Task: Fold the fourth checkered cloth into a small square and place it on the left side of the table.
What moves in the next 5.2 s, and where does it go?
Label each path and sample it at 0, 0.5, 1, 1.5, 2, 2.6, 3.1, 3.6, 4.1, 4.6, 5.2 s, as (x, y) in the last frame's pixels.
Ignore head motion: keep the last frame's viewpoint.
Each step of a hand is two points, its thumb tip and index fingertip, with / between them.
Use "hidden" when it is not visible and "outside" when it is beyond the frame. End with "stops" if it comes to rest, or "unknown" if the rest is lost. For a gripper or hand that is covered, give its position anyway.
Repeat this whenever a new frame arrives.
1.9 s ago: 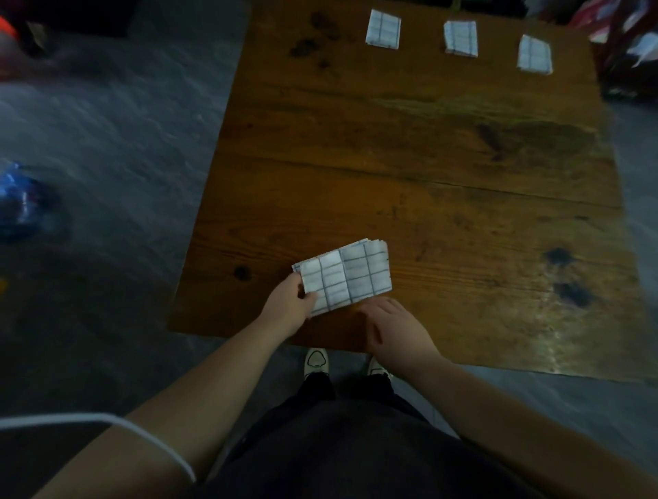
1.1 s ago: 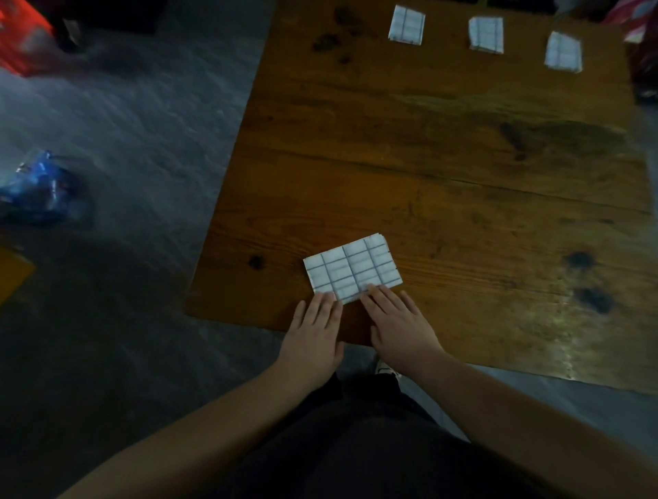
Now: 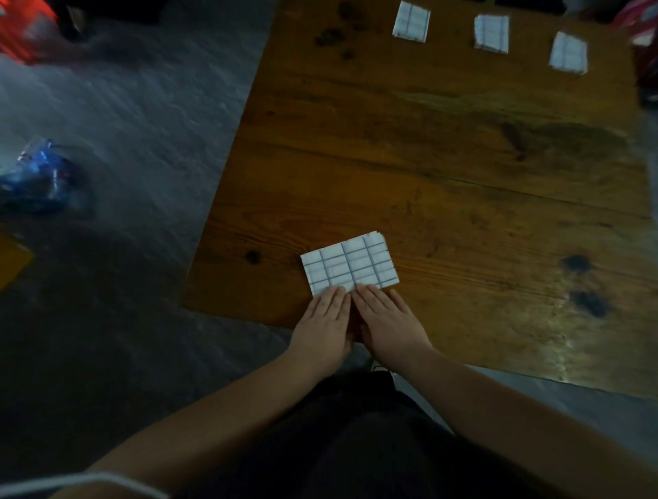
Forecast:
white checkered cloth: (350, 265) (349, 266) (347, 267) (347, 266) (343, 267) (327, 273) (339, 279) stops
left hand: (354, 328)/(347, 288) (325, 315)/(324, 281) (318, 296)/(324, 271) (323, 299)/(331, 269) (327, 298)/(341, 259) (295, 296)/(304, 264) (312, 298)/(324, 268) (342, 300)/(346, 265) (334, 301)/(336, 267) (345, 293)/(344, 261) (348, 294)/(345, 260)
right hand: (360, 320)/(355, 284) (392, 281)/(397, 261) (383, 274)/(395, 265) (381, 270)/(397, 254) (356, 283)/(357, 268) (346, 313)/(335, 281) (365, 323)/(355, 283) (367, 333)/(352, 290) (370, 343)/(355, 298) (365, 326)/(354, 293) (368, 300)/(354, 271)

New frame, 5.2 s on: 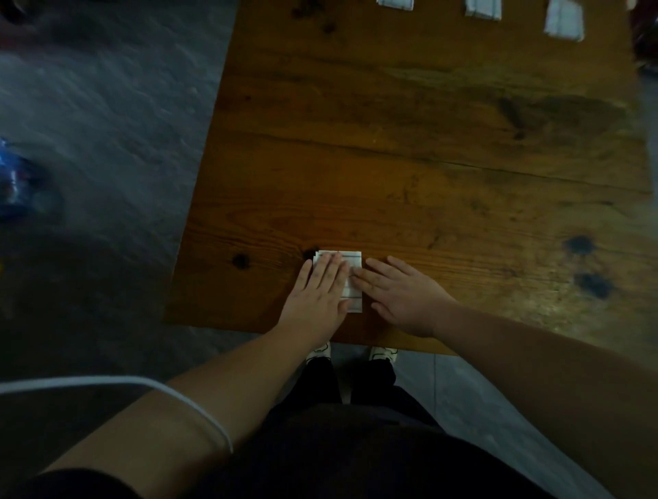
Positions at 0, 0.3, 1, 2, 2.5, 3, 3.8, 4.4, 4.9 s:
white checkered cloth: (340, 281) (340, 281) (340, 281) (340, 282) (340, 280) (341, 281) (259, 283) hidden hidden
left hand: (347, 295)/(342, 259) (347, 295)/(342, 258) (349, 294)/(342, 257) (349, 296)/(342, 257) (349, 299)/(340, 258) (342, 296)/(325, 249) (233, 306)/(238, 281) unknown
right hand: (370, 301)/(352, 271) (367, 292)/(358, 259) (377, 336)/(366, 301) (378, 300)/(370, 278) (353, 277)/(364, 273) (357, 277)/(358, 273) (280, 256)/(271, 241) unknown

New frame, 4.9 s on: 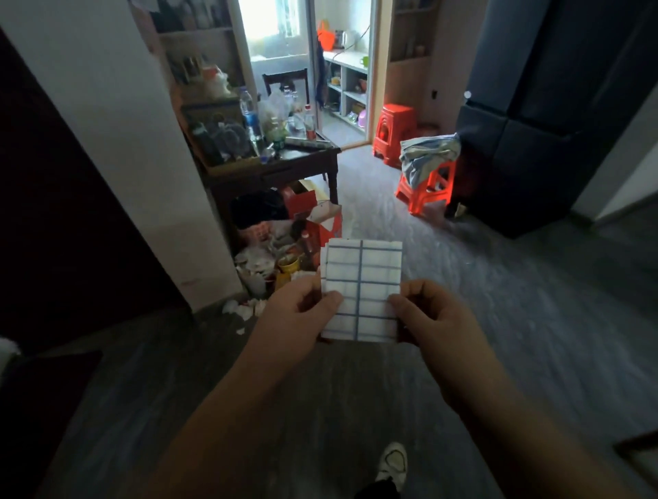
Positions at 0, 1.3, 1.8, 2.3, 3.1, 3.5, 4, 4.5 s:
white checkered cloth: (361, 290) (518, 93) outside outside outside outside outside outside
left hand: (335, 291)/(341, 288) (508, 97)/(509, 99) outside outside outside outside outside outside
right hand: (393, 297)/(390, 302) (534, 104)/(530, 106) outside outside outside outside outside outside

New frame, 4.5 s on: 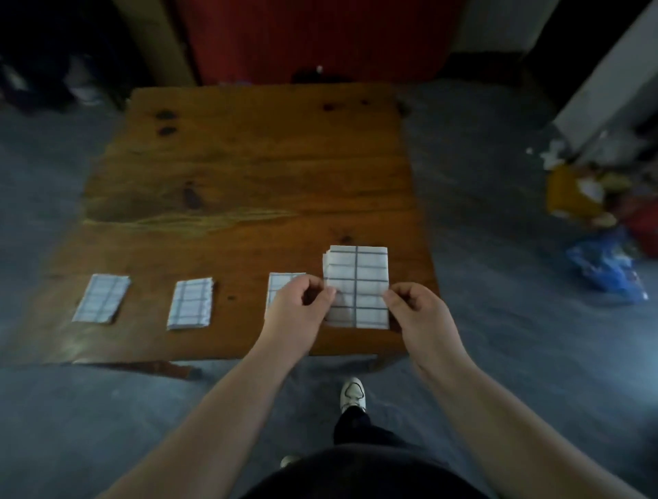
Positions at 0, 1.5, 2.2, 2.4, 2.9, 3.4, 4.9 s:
white checkered cloth: (283, 293) (283, 293) (283, 293) (283, 293) (282, 294) (277, 281) (274, 281)
white checkered cloth: (191, 303) (191, 303) (191, 303) (191, 303) (191, 303) (191, 303) (197, 285)
left hand: (332, 284)/(332, 292) (349, 305)/(350, 282) (341, 294)/(338, 279) (310, 298)/(310, 279) (266, 314)/(273, 292) (254, 301)/(266, 277) (174, 300)/(182, 284)
right hand: (386, 288)/(381, 291) (380, 304)/(378, 293) (365, 295)/(365, 282) (336, 300)/(335, 286) (292, 313)/(289, 297) (288, 299)/(285, 285) (199, 299)/(200, 284)

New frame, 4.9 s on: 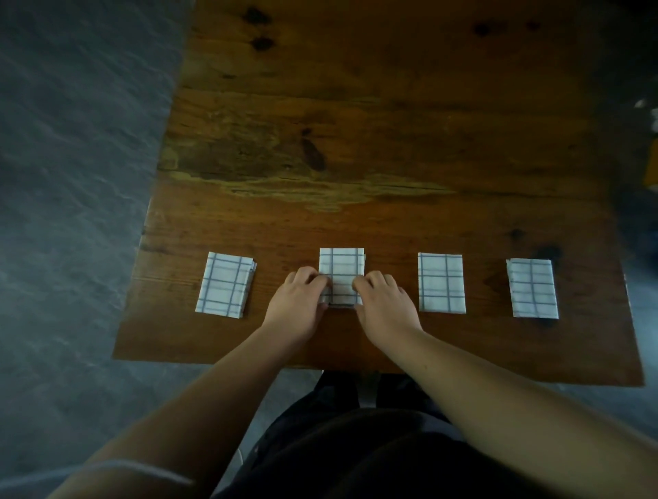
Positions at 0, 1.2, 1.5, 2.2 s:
white checkered cloth: (225, 285) (225, 285) (228, 285) (251, 271)
left hand: (326, 298)/(330, 277) (284, 308)/(284, 280) (217, 305)/(221, 282) (222, 295)/(230, 269)
right hand: (356, 300)/(352, 280) (309, 306)/(307, 287) (249, 309)/(248, 284) (251, 299)/(251, 275)

